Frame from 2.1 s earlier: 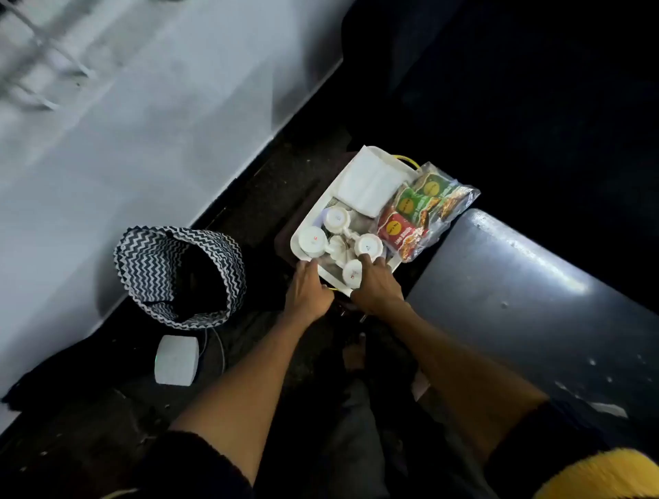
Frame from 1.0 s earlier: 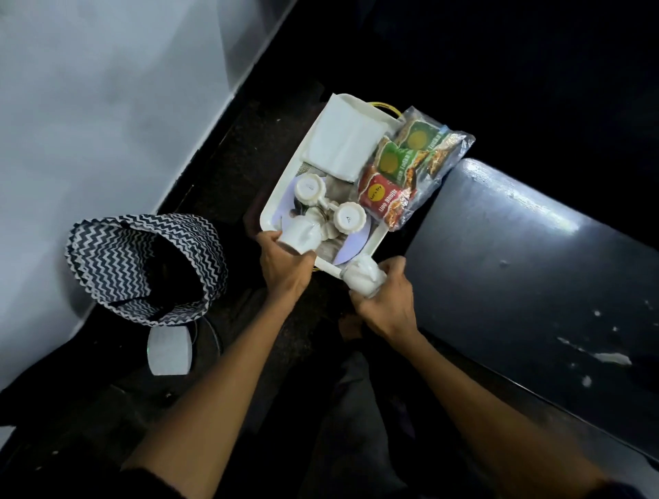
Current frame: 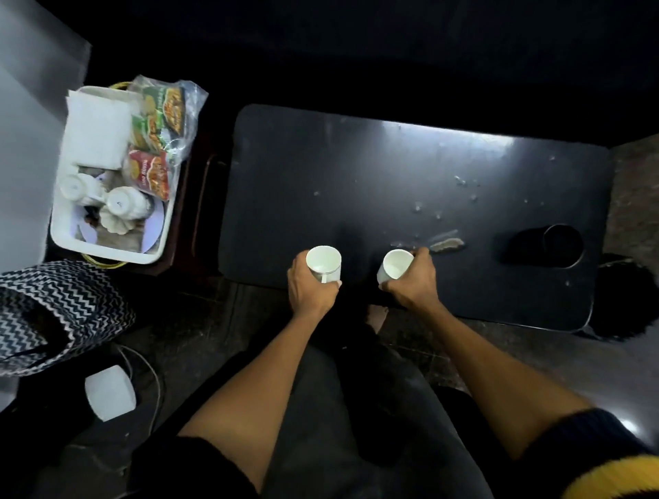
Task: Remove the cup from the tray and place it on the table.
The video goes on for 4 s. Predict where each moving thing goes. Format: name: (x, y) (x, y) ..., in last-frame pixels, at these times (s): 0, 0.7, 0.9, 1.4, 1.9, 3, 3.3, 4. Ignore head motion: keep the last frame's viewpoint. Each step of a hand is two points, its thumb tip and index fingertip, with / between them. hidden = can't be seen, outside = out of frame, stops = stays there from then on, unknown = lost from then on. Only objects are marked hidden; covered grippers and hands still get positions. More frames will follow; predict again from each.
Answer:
plain white mug: (323, 263) (347, 255) stops
left hand: (341, 284)/(313, 254) (359, 274)/(339, 245) (360, 276)/(341, 248) (349, 285)/(338, 237) (338, 289)/(352, 237) (332, 279)/(341, 235) (316, 268)/(316, 223) (103, 237)/(108, 216)
right hand: (382, 285)/(409, 257) (384, 282)/(407, 255) (380, 278)/(405, 252) (397, 289)/(408, 248) (407, 290)/(397, 243) (412, 290)/(413, 248) (406, 270)/(402, 233) (138, 225)/(125, 190)

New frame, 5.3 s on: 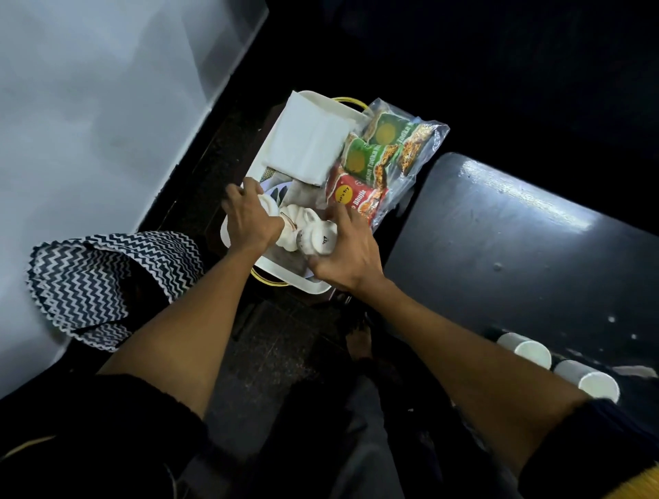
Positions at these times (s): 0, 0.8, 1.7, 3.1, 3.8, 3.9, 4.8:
white teacup with gold pattern: (268, 209) (463, 275) (545, 317) (542, 318) (540, 312) stops
white teacup with gold pattern: (318, 238) (509, 298) (620, 337) (614, 340) (601, 336) stops
left hand: (271, 225)/(260, 196) (465, 281)/(468, 270) (571, 341)/(558, 310) (557, 346)/(560, 304) (555, 338)/(544, 300) (554, 335)/(544, 301) (554, 331)/(545, 299)
right hand: (305, 252)/(326, 216) (511, 330)/(527, 294) (615, 358)/(640, 342) (622, 359)/(648, 330) (606, 357)/(628, 329) (602, 352)/(629, 329) (608, 355)/(628, 333)

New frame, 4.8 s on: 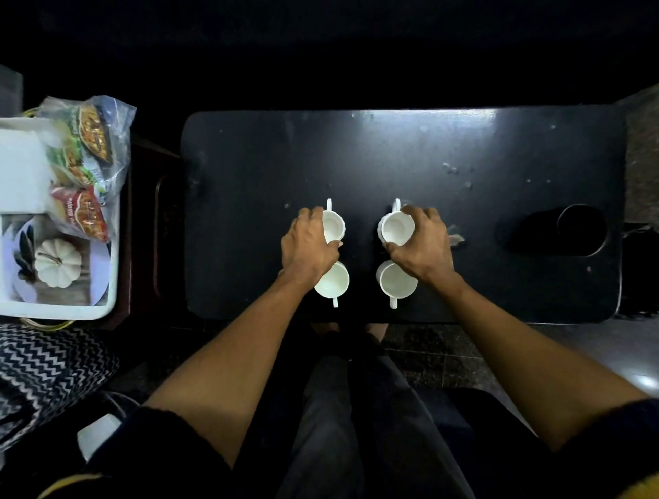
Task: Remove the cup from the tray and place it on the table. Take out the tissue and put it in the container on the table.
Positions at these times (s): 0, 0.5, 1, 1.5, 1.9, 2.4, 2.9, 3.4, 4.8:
stack of white tissues: (24, 172) (24, 172) (24, 172) (24, 172) (24, 172) (9, 157) outside (22, 234) (386, 203)
left hand: (339, 244)/(321, 218) (337, 245)/(314, 208) (210, 247)/(192, 216) (35, 269)/(21, 253) (7, 243)/(21, 229) (15, 237)/(20, 226) outside/(11, 249) (8, 253)/outside (348, 203)/(352, 200)
right hand: (387, 244)/(402, 214) (380, 244)/(403, 208) (215, 241)/(213, 195) (27, 247)/(32, 220) (19, 240)/(1, 208) (39, 203)/(24, 183) outside (9, 222)/(46, 200) (415, 203)/(421, 195)

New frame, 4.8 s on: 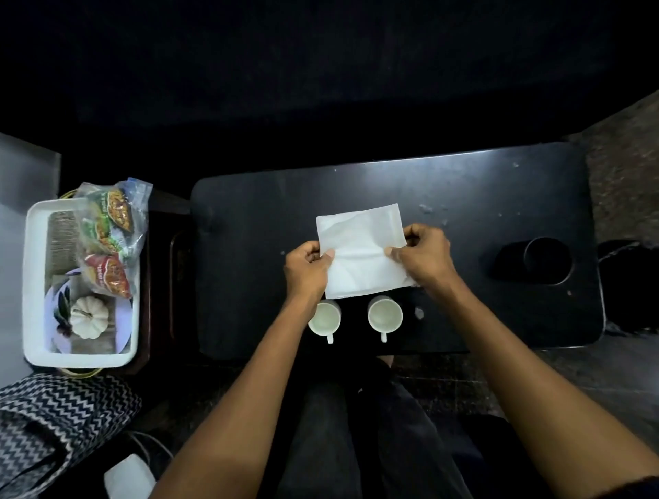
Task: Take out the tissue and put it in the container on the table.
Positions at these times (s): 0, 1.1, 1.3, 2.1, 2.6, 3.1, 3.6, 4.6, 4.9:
stack of white tissues: (364, 251) (551, 288) (603, 282) (571, 269) (562, 258) (512, 274) (456, 299) (449, 288) (441, 285)
black mesh cylindrical holder: (535, 261) (535, 261) (535, 261) (538, 258) (530, 261) (489, 268) (433, 282) stops
left hand: (330, 253)/(333, 251) (499, 277)/(501, 267) (509, 274)/(513, 258) (529, 302)/(538, 277) (511, 302)/(526, 262) (492, 317)/(481, 269) (443, 337)/(427, 290) (427, 321)/(432, 295) (429, 323)/(434, 293)
right hand: (388, 250)/(392, 243) (568, 307)/(575, 296) (618, 304)/(626, 298) (588, 272)/(591, 271) (565, 266)/(589, 258) (529, 287)/(520, 271) (469, 310)/(462, 289) (472, 291)/(464, 277) (453, 288)/(456, 270)

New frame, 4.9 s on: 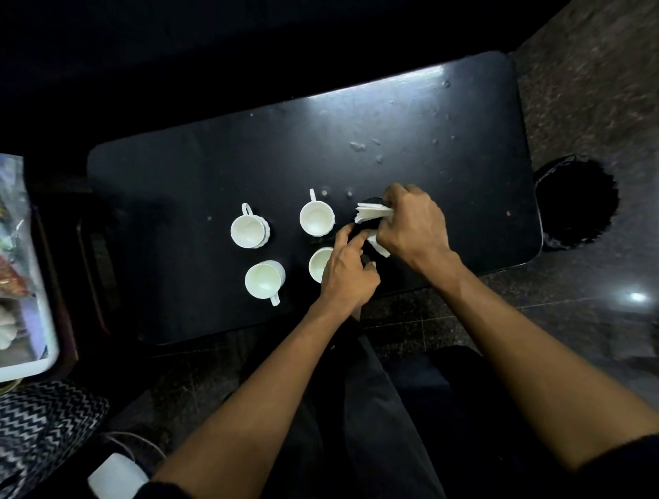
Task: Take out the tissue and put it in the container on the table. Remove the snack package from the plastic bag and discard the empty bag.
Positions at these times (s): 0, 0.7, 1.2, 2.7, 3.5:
clear zip bag with blue top: (12, 231) (12, 231) (12, 231) (151, 223) (110, 212)
green and red snack packets: (9, 257) (9, 257) (9, 257) (116, 224) (60, 199)
left hand: (369, 265)/(371, 234) (257, 233)/(227, 193) (1, 285)/outside (106, 273)/(103, 260) (31, 219)/(55, 219)
right hand: (386, 223)/(389, 204) (230, 215)/(238, 191) outside/(3, 226) (128, 234)/(133, 237) (63, 250)/(82, 238)

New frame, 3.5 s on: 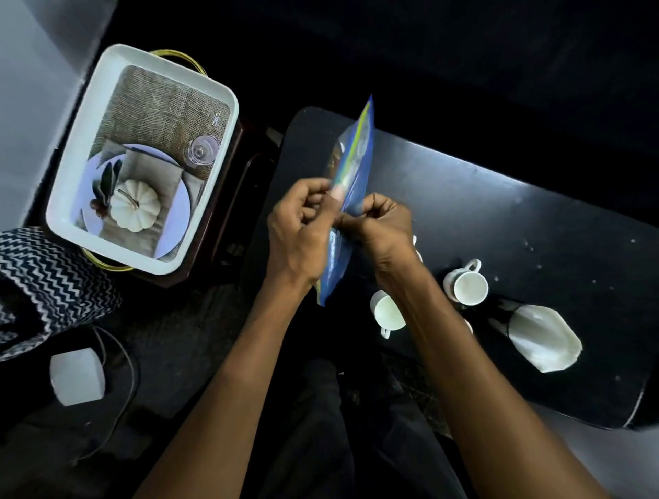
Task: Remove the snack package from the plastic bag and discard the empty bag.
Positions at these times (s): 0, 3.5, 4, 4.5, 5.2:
clear zip bag with blue top: (347, 196) hidden (375, 227) (403, 295) (634, 383)
green and red snack packets: (339, 170) (362, 207) (356, 209) stops
right hand: (323, 218)/(349, 220) (352, 203)/(379, 166) unknown

